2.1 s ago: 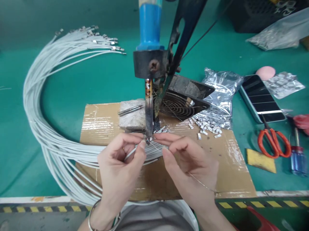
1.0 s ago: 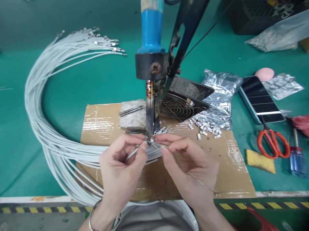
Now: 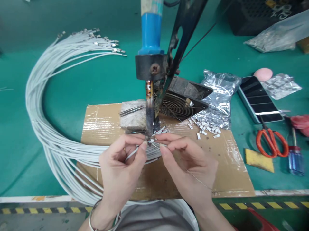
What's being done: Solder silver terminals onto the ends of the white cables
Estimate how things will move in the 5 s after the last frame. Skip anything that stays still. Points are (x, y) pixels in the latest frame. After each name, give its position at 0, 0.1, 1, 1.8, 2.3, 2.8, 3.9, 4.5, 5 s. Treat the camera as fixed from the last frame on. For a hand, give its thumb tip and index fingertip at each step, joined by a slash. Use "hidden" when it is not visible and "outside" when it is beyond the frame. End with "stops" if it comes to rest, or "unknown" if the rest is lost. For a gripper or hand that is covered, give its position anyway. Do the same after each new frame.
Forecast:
white cable: (132, 154) (132, 154) (132, 154) (131, 154) (131, 154) (131, 154) (137, 165) (149, 174) (159, 182)
thin solder wire: (191, 174) (191, 174) (192, 176) (192, 176) (191, 176) (191, 176) (221, 150) (247, 180) (235, 171)
small silver terminal: (152, 141) (151, 140) (152, 141) (152, 141) (152, 141) (152, 140) (157, 153) (167, 166) (176, 177)
left hand: (146, 145)/(145, 147) (146, 145)/(146, 147) (145, 145)/(146, 147) (145, 145)/(146, 146) (146, 145)/(147, 147) (144, 145)/(145, 148) (147, 157)/(149, 159) (152, 182)/(158, 187) (139, 179)/(145, 180)
right hand: (160, 148)/(164, 157) (160, 148)/(164, 157) (159, 148)/(163, 157) (159, 149)/(163, 157) (159, 148)/(163, 157) (159, 149)/(163, 159) (227, 142)/(205, 144) (243, 150)/(208, 147) (200, 143)/(196, 143)

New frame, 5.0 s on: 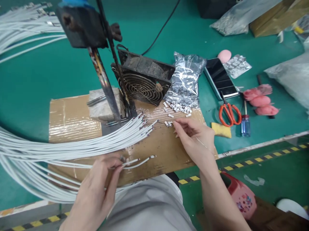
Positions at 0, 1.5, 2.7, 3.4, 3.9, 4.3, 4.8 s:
white cable: (128, 163) (129, 155) (120, 164) (116, 159) stops
thin solder wire: (201, 142) (165, 160) (162, 163) (159, 165) stops
small silver terminal: hidden (133, 154) (132, 164) (131, 156) (132, 155) (132, 157) (132, 155)
left hand: (117, 166)/(123, 166) (135, 155)/(128, 166) (135, 162)/(126, 173) (133, 155)/(123, 163) (132, 154)/(124, 163) (133, 157)/(124, 166) (129, 157)/(124, 163)
right hand: (173, 123)/(171, 124) (133, 157)/(128, 156) (131, 168)/(131, 165) (131, 157)/(127, 159) (131, 159)/(127, 159) (132, 159)/(129, 163) (132, 160)/(129, 168)

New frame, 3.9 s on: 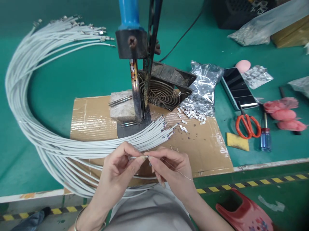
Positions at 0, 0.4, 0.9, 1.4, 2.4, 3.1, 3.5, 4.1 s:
white cable: (134, 157) (133, 159) (132, 159) (132, 166) (131, 161) stops
thin solder wire: (175, 169) (176, 169) (175, 169) (174, 167) (181, 171) (180, 165) (182, 161) (182, 165)
left hand: (149, 155)/(139, 163) (149, 159)/(140, 165) (143, 158)/(138, 164) (141, 156)/(142, 166) (145, 156)/(143, 159) (144, 155)/(142, 158) (146, 158)/(145, 160) (146, 159)/(145, 161)
right hand: (148, 159)/(141, 160) (148, 160)/(143, 163) (147, 161)/(144, 169) (145, 157)/(144, 165) (155, 157)/(145, 157) (149, 156)/(148, 156) (152, 150)/(151, 153) (149, 154)/(147, 155)

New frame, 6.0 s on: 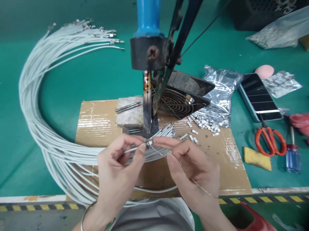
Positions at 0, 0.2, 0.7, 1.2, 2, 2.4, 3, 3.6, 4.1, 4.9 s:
thin solder wire: (193, 180) (192, 176) (193, 171) (193, 172) (190, 171) stops
small silver terminal: (150, 142) (150, 139) stops
left hand: (145, 146)/(144, 148) (145, 144)/(144, 146) (146, 140)/(143, 142) (143, 139)/(142, 142) (144, 139)/(142, 142) (143, 140)/(142, 142) (142, 141)/(142, 143) (143, 142)/(142, 145) stops
right hand: (162, 157)/(171, 167) (160, 154)/(169, 163) (160, 148)/(170, 158) (159, 150)/(170, 160) (158, 149)/(168, 159) (158, 148)/(168, 158) (157, 151)/(167, 161) (157, 149)/(166, 158) (156, 148)/(165, 158) (158, 147)/(164, 157)

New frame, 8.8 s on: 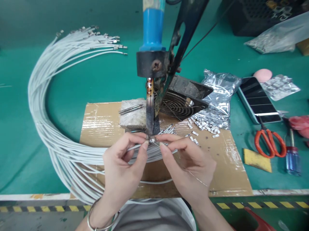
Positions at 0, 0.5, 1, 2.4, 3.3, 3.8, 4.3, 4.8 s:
white cable: (134, 148) (136, 150) (135, 150) (135, 156) (144, 182) hidden hidden hidden
white cable: hidden hidden hidden hidden hidden hidden (163, 224) (156, 165)
thin solder wire: (190, 173) (189, 173) (188, 172) (192, 172) (220, 162) (237, 160) (235, 167) (241, 178)
small silver terminal: (153, 140) (153, 139) (152, 138) (154, 147) (166, 179) hidden hidden hidden
small silver terminal: hidden hidden hidden hidden hidden hidden (194, 140) (186, 151)
left hand: (146, 144)/(146, 147) (144, 146)/(147, 150) (144, 146)/(147, 149) (144, 153)/(146, 154) (147, 178)/(153, 185) (121, 168)/(126, 165) (156, 227)/(161, 229) (162, 166)/(163, 162)
right hand: (161, 147)/(163, 156) (160, 146)/(163, 154) (158, 146)/(161, 153) (167, 142)/(163, 146) (241, 150)/(193, 150) (251, 143)/(210, 149) (198, 144)/(195, 145) (199, 159)/(199, 160)

